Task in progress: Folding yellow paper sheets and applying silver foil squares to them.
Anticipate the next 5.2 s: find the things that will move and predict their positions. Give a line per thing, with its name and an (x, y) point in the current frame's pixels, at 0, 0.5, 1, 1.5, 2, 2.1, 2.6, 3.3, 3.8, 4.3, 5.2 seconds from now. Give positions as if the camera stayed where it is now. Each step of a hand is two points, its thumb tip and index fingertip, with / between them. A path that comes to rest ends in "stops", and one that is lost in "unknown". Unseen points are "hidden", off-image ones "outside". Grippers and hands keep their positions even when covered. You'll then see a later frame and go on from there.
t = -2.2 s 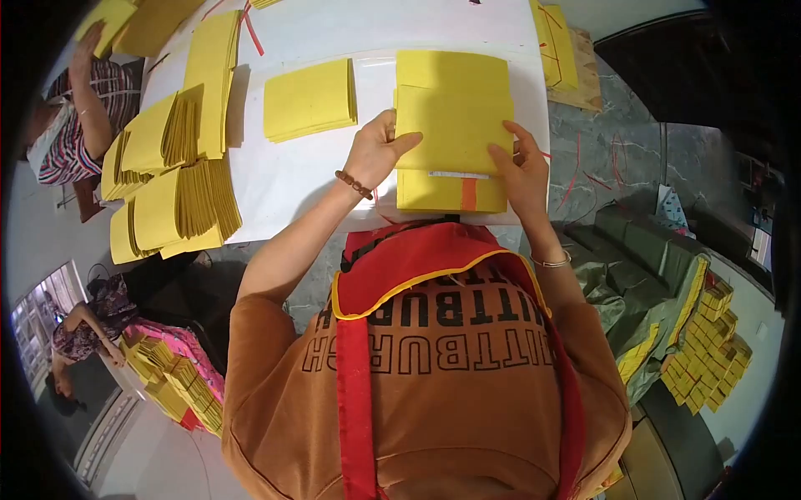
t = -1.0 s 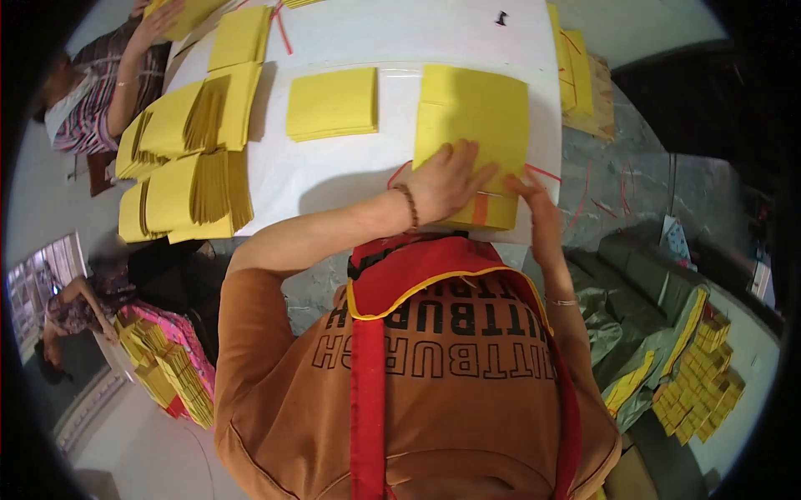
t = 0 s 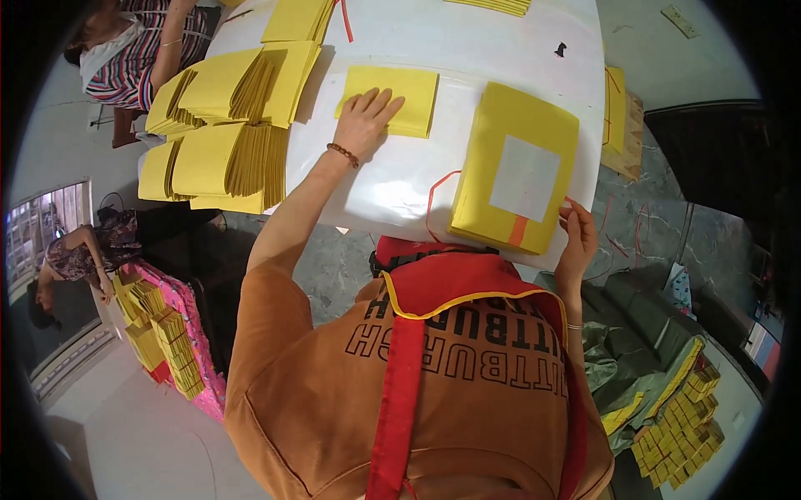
left hand: (380, 119)/(400, 96) (381, 129)/(397, 95) (478, 226)/(503, 213) (491, 212)/(491, 207) (489, 203)/(489, 200) (490, 202)/(490, 199) (486, 200)/(485, 198) (459, 179)/(491, 173) (467, 181)/(461, 179) (472, 169)/(468, 163) (499, 215)/(518, 179)
right hand: (574, 215)/(570, 202) (553, 215)/(557, 201) (541, 213)/(544, 202) (554, 210)/(543, 203) (560, 207)/(544, 203) (560, 206)/(545, 201) (561, 205)/(548, 197) (544, 214)/(551, 204) (538, 216)/(545, 200) (541, 197)/(547, 185) (504, 230)/(528, 196)

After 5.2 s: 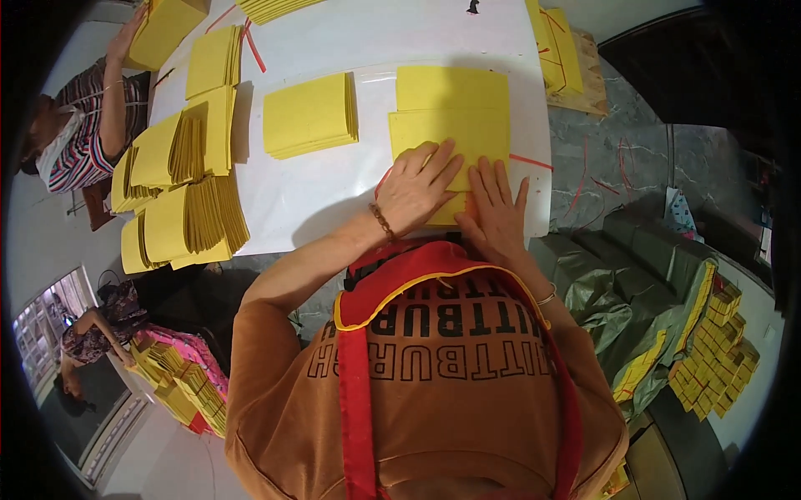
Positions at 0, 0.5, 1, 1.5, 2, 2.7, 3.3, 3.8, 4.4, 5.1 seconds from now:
yellow paper sheets with silver foil: (451, 147) (413, 114) (305, 109) (315, 113) (302, 107) stops
left hand: (449, 198)/(456, 156) (373, 138)/(394, 104) (296, 129)/(311, 98) (320, 145)/(318, 110) (381, 181)/(385, 134) (438, 201)/(440, 197) (436, 201)/(435, 199) (438, 199)/(437, 197) (435, 195)/(437, 194) (437, 191)/(438, 191)
right hand: (459, 211)/(475, 169) (553, 173)/(538, 157) (529, 169)/(519, 157) (521, 172)/(516, 159) (492, 184)/(492, 171) (499, 175)/(492, 170) (497, 174)/(492, 169) (499, 172)/(492, 167) (499, 173)/(492, 168) (494, 194)/(491, 179)

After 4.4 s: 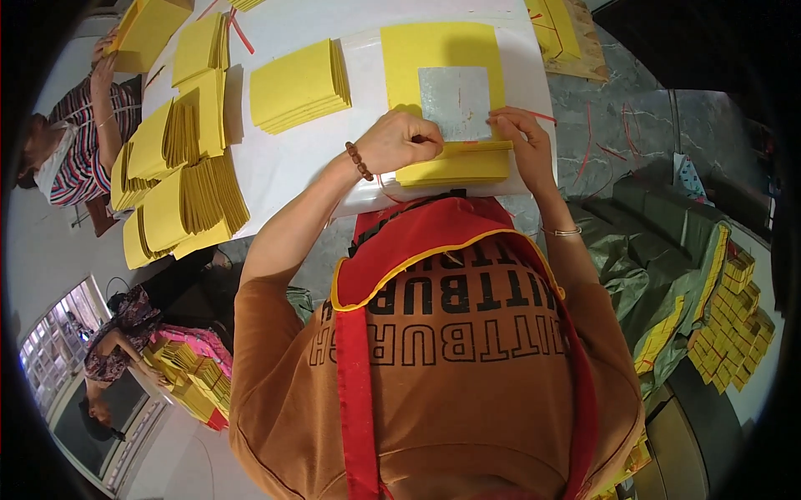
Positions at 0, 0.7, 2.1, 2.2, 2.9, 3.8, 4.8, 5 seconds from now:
yellow paper sheets with silver foil: (447, 96) (445, 95) (445, 98) (446, 100) (447, 98) (275, 69) (291, 85) (284, 79)
left hand: (433, 150)/(436, 150) (435, 145)/(436, 147) (406, 117)/(402, 110) (404, 119)/(398, 109) (452, 159)/(463, 113) (280, 88)/(288, 56) (304, 122)/(300, 73) (355, 133)/(353, 81)
right hand: (498, 124)/(491, 121) (495, 147)/(490, 131) (489, 122)/(494, 98) (489, 124)/(494, 100) (461, 163)/(468, 120) (530, 117)/(517, 107) (509, 127)/(507, 113) (498, 132)/(497, 119)

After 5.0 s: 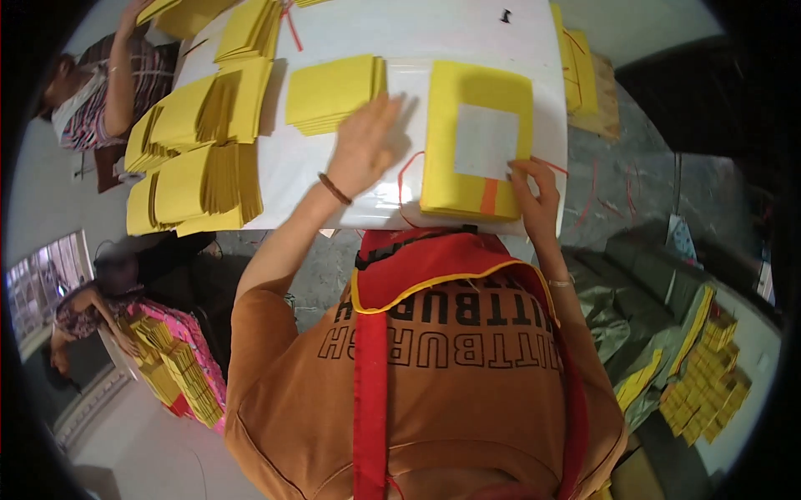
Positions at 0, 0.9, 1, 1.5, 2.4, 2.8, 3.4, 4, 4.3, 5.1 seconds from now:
yellow paper sheets with silver foil: (482, 137) (478, 136) (478, 136) (478, 136) (478, 135) (478, 135) (482, 136) (477, 169) (478, 146) (477, 143)
left hand: (389, 152)/(400, 103) (453, 190)/(457, 186) (453, 188)/(455, 184) (458, 185)/(455, 182) (454, 180)/(458, 178) (453, 182)/(457, 181) (445, 193)/(464, 170) (429, 190)/(444, 183) (435, 157)/(431, 159) (478, 189)/(495, 145)
right hand: (518, 177)/(519, 165) (525, 168)/(513, 162) (525, 167)/(513, 161) (525, 165)/(513, 160) (540, 175)/(517, 165) (538, 175)/(517, 167) (513, 187)/(513, 171) (505, 214)/(503, 196) (512, 166)/(519, 145) (508, 159)/(517, 137)

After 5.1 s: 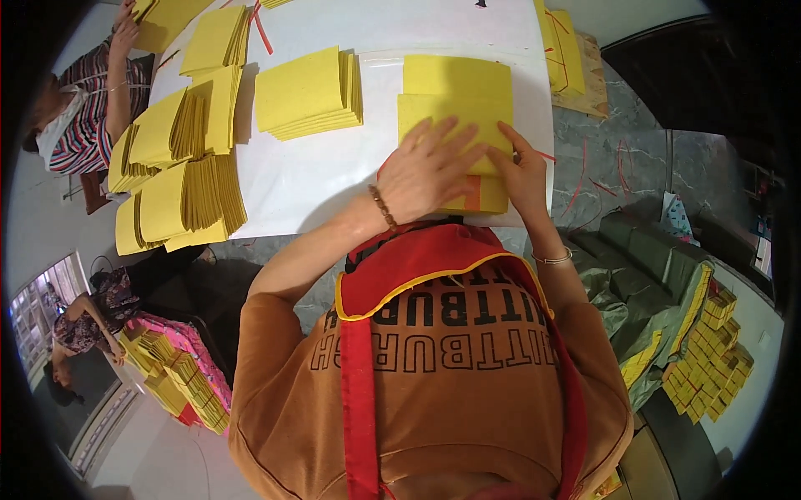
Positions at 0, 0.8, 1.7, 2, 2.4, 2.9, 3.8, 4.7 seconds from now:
yellow paper sheets with silver foil: (456, 135) (453, 135) (310, 92) (308, 91) (302, 86) stops
left hand: (459, 183)/(473, 137) (455, 169)/(473, 138) (315, 124)/(325, 88) (313, 128)/(319, 86) (395, 154)/(392, 120) (406, 136)/(404, 123) (390, 153)/(402, 137) (411, 144)/(399, 114)
right hand: (490, 149)/(498, 125) (498, 180)/(495, 156) (527, 155)/(517, 145) (531, 158)/(523, 147) (511, 162)/(518, 138) (500, 151)/(505, 129) (490, 142)/(498, 122) (517, 136)/(522, 108)

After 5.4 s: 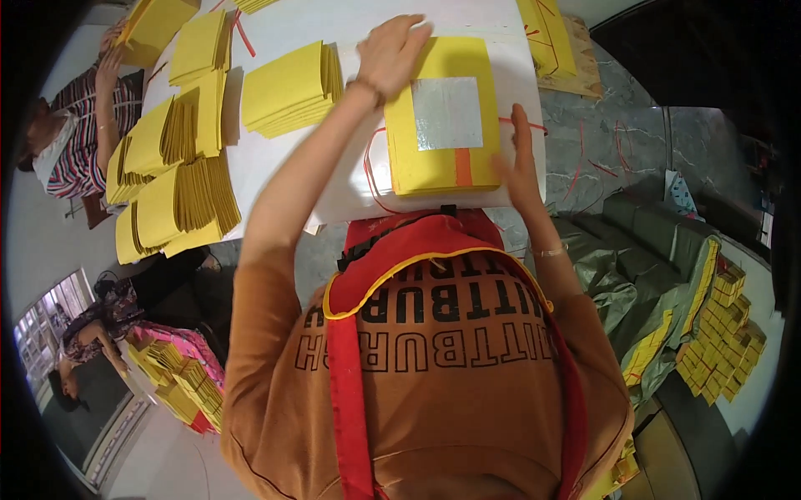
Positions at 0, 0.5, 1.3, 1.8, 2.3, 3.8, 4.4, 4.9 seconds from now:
yellow paper sheets with silver foil: hidden hidden (442, 114) (440, 112) (439, 112) (441, 110) (440, 134) (439, 113)
left hand: (431, 34)/(416, 21) (465, 53)/(442, 59) (436, 187)/(444, 171) (433, 157)/(433, 156) (431, 155)/(432, 155) (406, 156)/(413, 140) (397, 175)/(408, 162) (401, 130)/(398, 118)
right hand: (492, 148)/(514, 108) (453, 193)/(460, 157) (503, 141)/(481, 132) (509, 138)/(482, 127) (498, 148)/(482, 130) (490, 151)/(487, 123) (484, 174)/(474, 155) (477, 132)/(483, 109)

